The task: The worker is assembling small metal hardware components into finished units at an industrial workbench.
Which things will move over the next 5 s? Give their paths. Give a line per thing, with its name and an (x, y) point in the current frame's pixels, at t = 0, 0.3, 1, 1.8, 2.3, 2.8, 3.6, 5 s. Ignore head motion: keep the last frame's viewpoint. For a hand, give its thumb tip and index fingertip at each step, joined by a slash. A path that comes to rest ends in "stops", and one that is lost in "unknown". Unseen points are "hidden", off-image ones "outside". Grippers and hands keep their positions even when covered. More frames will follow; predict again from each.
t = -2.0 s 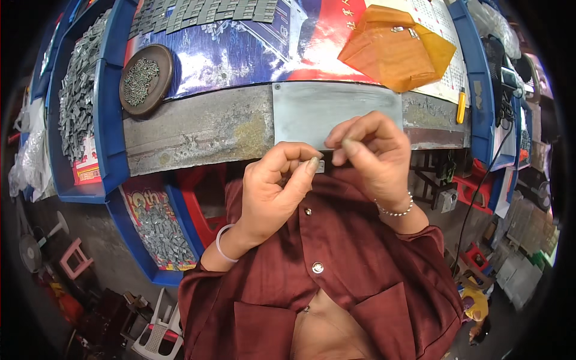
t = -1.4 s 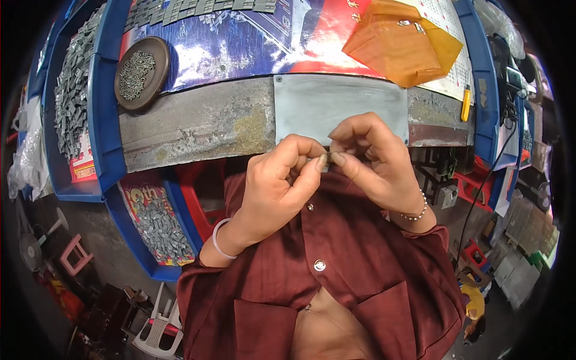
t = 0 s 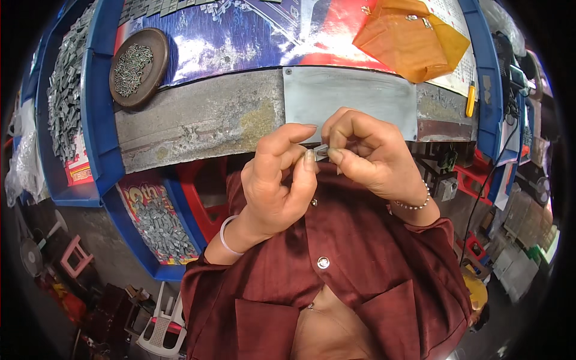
small gray rectangular hardware piece: (320, 152) (310, 152) (305, 157) (307, 159) (307, 154) (319, 156) outside hidden
left hand: (306, 159)/(300, 131) (302, 159)/(296, 134) (311, 161)/(307, 139) (307, 163)/(299, 131) (302, 161)/(293, 118) (312, 162)/(304, 114) (248, 171)/(245, 155) (69, 127)/(65, 114)
right hand: (334, 155)/(341, 152) (324, 151)/(328, 150) (319, 154)/(326, 141) (321, 153)/(323, 142) (334, 150)/(332, 134) (335, 165)/(339, 148) outside (339, 110)/(334, 107)

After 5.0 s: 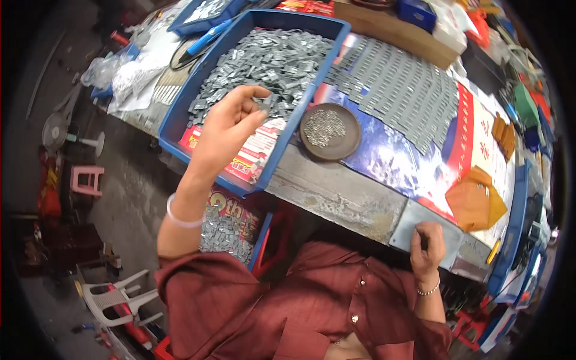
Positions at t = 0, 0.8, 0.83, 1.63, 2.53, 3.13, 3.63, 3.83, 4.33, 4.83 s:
small gray rectangular hardware piece: (262, 104) (417, 243) (419, 245) (406, 252) (402, 255) (403, 251) (413, 252) (410, 256) (410, 250) (405, 243)
left hand: (267, 117)/(268, 104) (412, 243)/(414, 235) (413, 245)/(415, 236) (403, 250)/(404, 246) (400, 254)/(401, 251) (400, 247)/(400, 245) (411, 247)/(410, 245) (410, 250)/(409, 249) (403, 246)/(409, 236) (398, 247)/(408, 235)
right hand: (419, 233)/(420, 230) (417, 254)/(425, 249) (421, 255)/(426, 250) (474, 183)/(475, 185) (473, 184)/(476, 184) (457, 211)/(461, 205) (425, 245)/(429, 238) (422, 248)/(421, 247) (419, 252)/(421, 252) (411, 248)/(412, 248)

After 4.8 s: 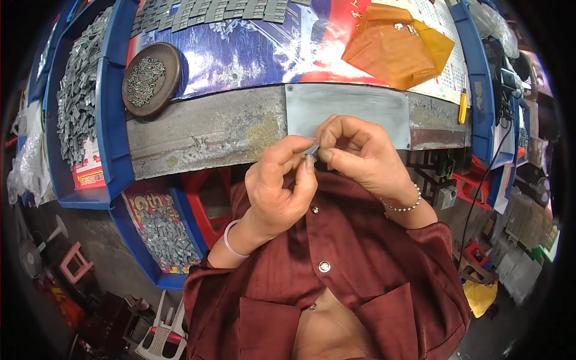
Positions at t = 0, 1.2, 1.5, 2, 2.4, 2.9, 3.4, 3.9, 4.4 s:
small gray rectangular hardware piece: (311, 150) (308, 158) (310, 155) (311, 60) (302, 11) (295, 16) (294, 14) stops
small gray rectangular hardware piece: hidden hidden hidden hidden hidden hidden (85, 136) (87, 131) (293, 161)
left hand: (306, 158)/(304, 139) (306, 165)/(300, 136) (301, 159)/(295, 125) (270, 154)/(246, 115) (222, 188)/(213, 175) (202, 195)/(194, 187) (87, 143)/(85, 131) (90, 142)/(87, 129) (289, 167)/(281, 157)
right hand: (323, 152)/(327, 151) (320, 158)/(323, 146) (327, 162)/(324, 142) (327, 69)/(330, 56) (309, 17)/(319, 11) (306, 15)/(317, 9) (354, 103)/(351, 100) (341, 110)/(338, 106) (304, 161)/(302, 156)

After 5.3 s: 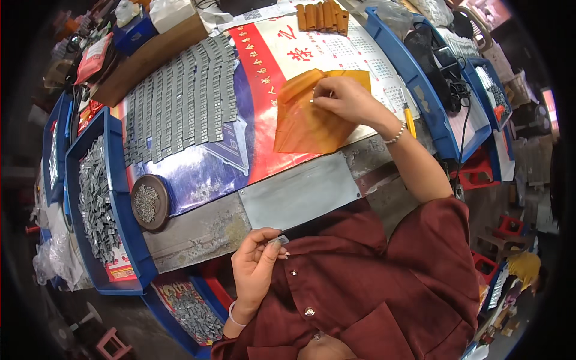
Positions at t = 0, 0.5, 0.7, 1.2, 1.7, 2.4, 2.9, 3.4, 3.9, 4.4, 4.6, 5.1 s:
left hand: (276, 244)/(276, 232) (279, 246)/(280, 234) (281, 247)/(283, 235) (287, 248)/(288, 235) (288, 248)/(288, 236) (287, 247)/(286, 235) (282, 239)/(284, 228) (278, 241)/(275, 236) (280, 251)/(278, 246) (272, 246)/(262, 232) (273, 245)/(260, 232) (273, 249)/(253, 241)
right hand: (320, 100)/(324, 99) (323, 109)/(324, 104) (321, 99)/(316, 94) (329, 111)/(333, 103) (331, 109)/(325, 102) (335, 113)/(334, 109) (317, 147)/(315, 138) (284, 229)/(280, 220) (287, 244)/(290, 240) (284, 240)/(288, 236) (282, 238)/(286, 234) (273, 241)/(276, 227)

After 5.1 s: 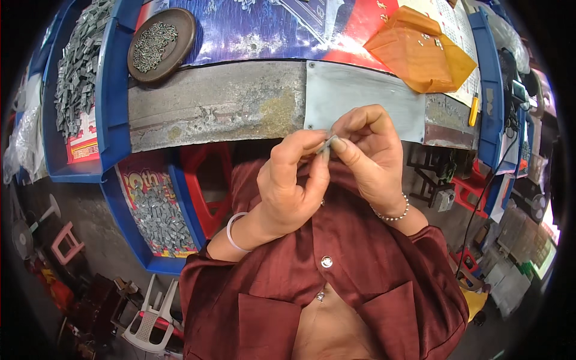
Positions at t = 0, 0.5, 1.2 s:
right hand: (335, 143)/(346, 126) (332, 140)/(332, 127) (333, 152)/(335, 128)

